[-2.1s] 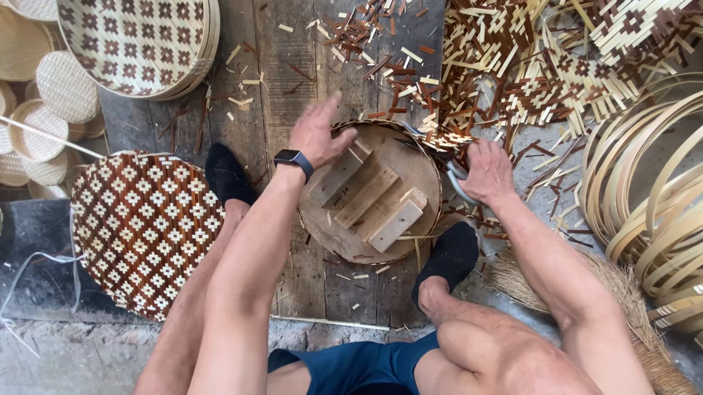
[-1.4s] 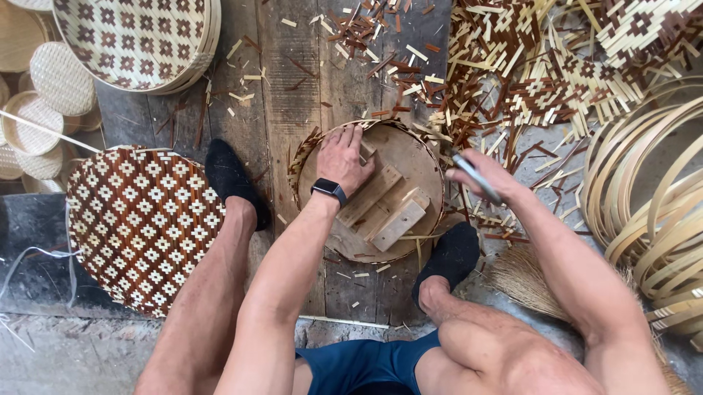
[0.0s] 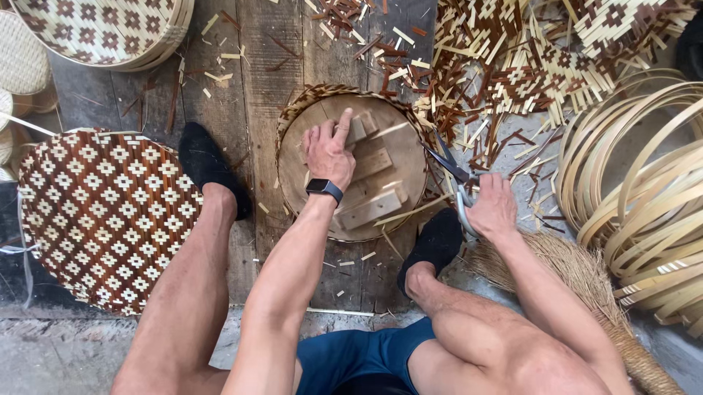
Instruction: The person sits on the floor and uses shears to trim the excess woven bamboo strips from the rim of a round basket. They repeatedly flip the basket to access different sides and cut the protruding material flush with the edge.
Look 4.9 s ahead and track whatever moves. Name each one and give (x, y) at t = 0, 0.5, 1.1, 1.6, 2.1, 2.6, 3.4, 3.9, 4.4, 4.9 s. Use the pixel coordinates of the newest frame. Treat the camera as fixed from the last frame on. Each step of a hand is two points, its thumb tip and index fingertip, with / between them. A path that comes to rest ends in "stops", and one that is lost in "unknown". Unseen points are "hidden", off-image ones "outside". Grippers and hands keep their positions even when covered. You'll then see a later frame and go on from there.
large metal shears: (458, 178) (447, 154) (428, 128) (437, 131) (450, 144) (446, 141) (453, 141) (445, 138) (431, 123) (500, 168)
round wooden mold with handles: (353, 167) (358, 170) (362, 171) (367, 175) (367, 176) (369, 178) (368, 181) (368, 179) stops
round woven bamboo basket tray: (353, 163) (357, 166) (361, 167) (365, 172) (365, 173) (365, 176) stops
left hand: (337, 151)/(347, 110) (388, 222)/(398, 187) (383, 224)/(399, 190) (372, 145)/(315, 158) (397, 141)/(329, 147) (411, 157)/(342, 142) (416, 190)/(370, 140) (413, 204)/(383, 145) stops
right hand: (455, 192)/(480, 179) (458, 156)/(473, 156) (444, 127)/(457, 118) (445, 141)/(468, 129) (457, 147)/(477, 142) (449, 140)/(466, 134) (465, 145)/(479, 144) (458, 143)/(473, 143) (448, 129)/(461, 134) (491, 179)/(503, 180)

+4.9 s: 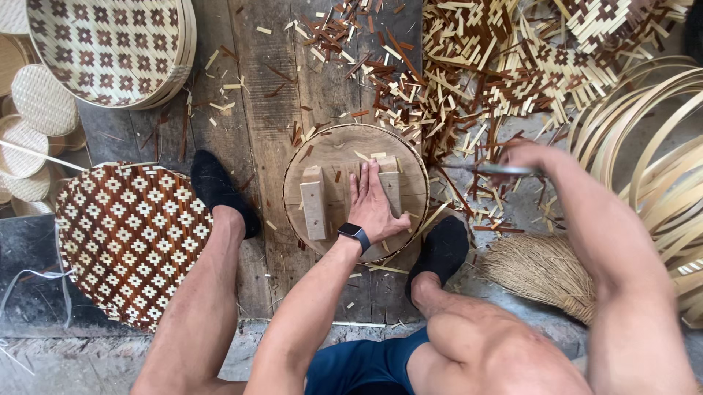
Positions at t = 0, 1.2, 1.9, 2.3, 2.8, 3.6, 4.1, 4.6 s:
large metal shears: (494, 170) (477, 109) stops
round wooden mold with handles: (356, 193) (350, 179) (350, 179) (350, 179) (350, 179) (348, 152) (395, 167) (434, 191)
round woven bamboo basket tray: (356, 193) (356, 184) (355, 190) (356, 186) (362, 155) (334, 159) (378, 137) (240, 130)
left hand: (406, 216)/(370, 160) (382, 123)/(377, 115) (303, 151)/(298, 146) (293, 206)/(290, 216) (351, 231)/(348, 231) (313, 209)/(291, 203) (334, 200)/(323, 155) (132, 150)/(172, 159)
right hand: (486, 182)/(499, 182) (417, 168)/(425, 168) (417, 193)/(424, 192) (421, 196)/(425, 196) (427, 189)/(433, 187) (328, 176)/(349, 140) (398, 180)/(399, 154) (477, 192)/(437, 162)

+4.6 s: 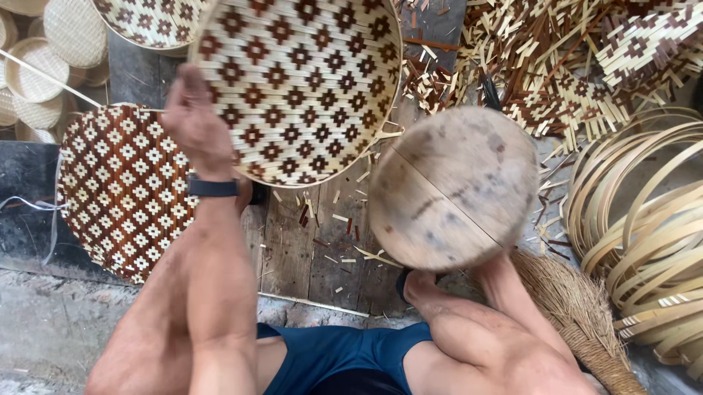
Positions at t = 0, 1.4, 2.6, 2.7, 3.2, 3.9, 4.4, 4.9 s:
round wooden mold with handles: (453, 189) hidden (399, 140) (399, 140) (399, 140) (399, 140) (399, 140) hidden
round woven bamboo basket tray: (297, 82) (393, 124) outside outside outside outside stops
brown patterned woven mat: (132, 191) (132, 191) (132, 191) (132, 191) (132, 191) (143, 206) (55, 210) (397, 141)
left hand: (184, 79)/(212, 101) (412, 225)/(419, 187) (191, 38)/(195, 17) (193, 40)/(198, 19) (194, 41)/(192, 18) (221, 264)/(190, 235) (49, 265)/(52, 246) (355, 244)/(363, 215)
right hand: (498, 194)/(463, 161) (441, 207)/(435, 207) (440, 212)/(439, 215) (440, 212)/(439, 214) (441, 210)/(439, 214) (428, 212)/(421, 228) (473, 216)/(460, 223) (474, 180)/(477, 172)

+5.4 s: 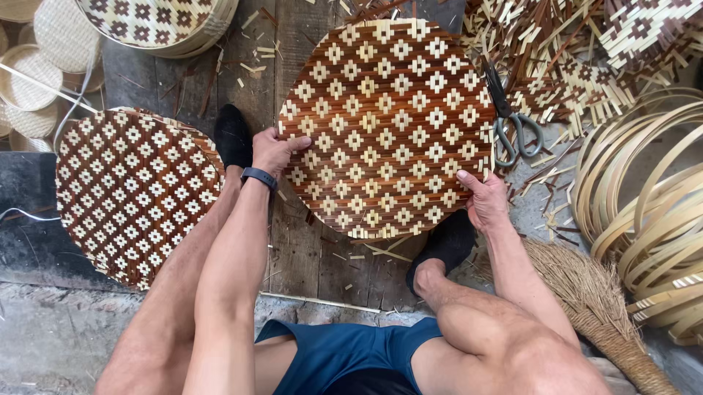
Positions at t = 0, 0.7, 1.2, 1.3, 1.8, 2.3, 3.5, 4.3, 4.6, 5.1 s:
brown patterned woven mat: (387, 128) (386, 123) (397, 112) (398, 118) stops
bamboo hoop: hidden hidden hidden hidden outside outside (479, 303) (485, 260) (488, 243) (487, 220)
left hand: (309, 141)/(298, 134) (367, 207)/(389, 153) (375, 207)/(397, 151) (377, 207)/(401, 152) (382, 199)/(400, 146) (475, 113)/(467, 59) (365, 146)/(394, 217) (401, 131)/(401, 178) (384, 137)/(390, 186) (381, 140)/(394, 177)
right hand: (461, 175)/(464, 165) (457, 167)/(463, 162) (484, 168)/(494, 164) (552, 177)/(563, 172) outside outside (393, 209)/(463, 196) (424, 183)/(501, 172) (491, 147)/(538, 143) (570, 106)/(563, 119)

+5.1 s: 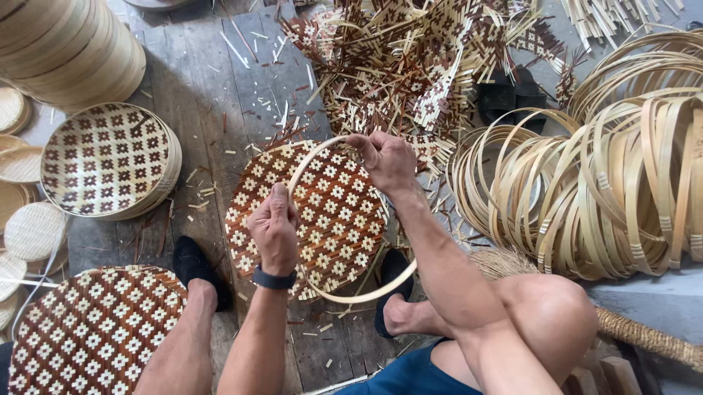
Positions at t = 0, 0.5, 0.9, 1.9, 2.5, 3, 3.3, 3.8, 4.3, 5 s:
bamboo hoop: (362, 219) (314, 189) (304, 165) (365, 235) (369, 225) (373, 215) (369, 209) (318, 172) (320, 218) (326, 238)
left hand: (276, 190)/(296, 215) (202, 199)/(223, 224) (196, 194)/(221, 196) (283, 195)/(295, 217) (272, 205)/(282, 227) (282, 210)/(297, 229) (279, 215)/(295, 236) (360, 242)/(348, 237) (214, 215)/(236, 217) (236, 235)/(245, 253)
right hand: (357, 145)/(373, 160) (392, 124)/(388, 132) (394, 130)/(374, 123) (305, 197)/(345, 185) (330, 164)/(362, 166) (361, 139)/(387, 155) (376, 132)/(396, 150) (390, 125)/(374, 129) (374, 146)/(361, 156) (350, 161)/(362, 179)

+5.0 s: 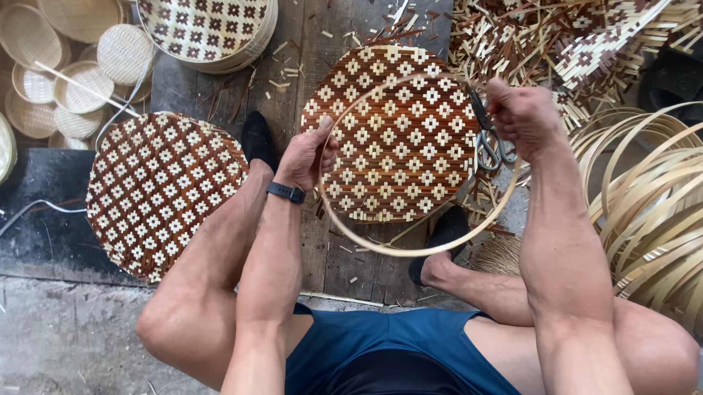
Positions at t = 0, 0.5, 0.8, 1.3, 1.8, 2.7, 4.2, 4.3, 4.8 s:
bamboo hoop: (420, 163) (419, 153) (447, 140) (430, 90) (403, 140) (389, 114) (385, 134) stops
left hand: (325, 120)/(327, 143) (321, 114)/(327, 138) (404, 190)/(405, 193) (303, 101)/(297, 88) (301, 107)/(309, 127) (304, 113)/(303, 108) (317, 138)/(311, 133) stops
right hand: (493, 81)/(497, 110) (504, 81)/(496, 108) (532, 62)/(496, 79) (545, 94)/(546, 97) (497, 91)/(487, 69) (466, 117)/(468, 95) (453, 138)/(456, 133) stops

